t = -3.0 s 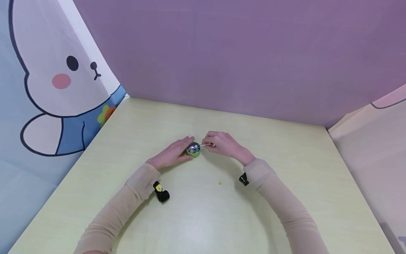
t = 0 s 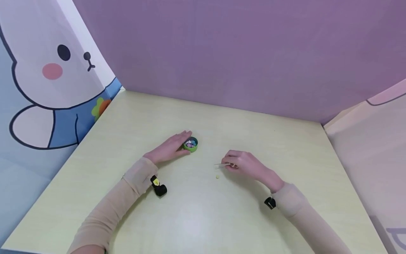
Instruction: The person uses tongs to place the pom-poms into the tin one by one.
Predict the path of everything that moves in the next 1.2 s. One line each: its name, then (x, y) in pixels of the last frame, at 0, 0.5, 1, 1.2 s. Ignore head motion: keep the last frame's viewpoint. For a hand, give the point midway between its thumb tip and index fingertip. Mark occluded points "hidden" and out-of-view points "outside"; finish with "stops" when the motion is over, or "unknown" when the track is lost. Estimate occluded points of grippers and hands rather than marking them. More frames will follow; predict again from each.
small metal tongs: (224, 164) (226, 172) stops
right hand: (224, 166) (226, 174) stops

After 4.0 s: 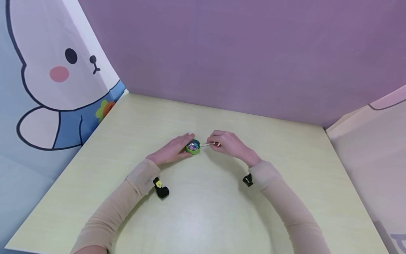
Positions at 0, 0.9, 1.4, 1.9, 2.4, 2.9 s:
small metal tongs: (211, 144) (205, 141) (204, 141) (206, 141) (210, 142) (221, 147)
right hand: (208, 145) (201, 142) (200, 142) (201, 142) (206, 144) (218, 148)

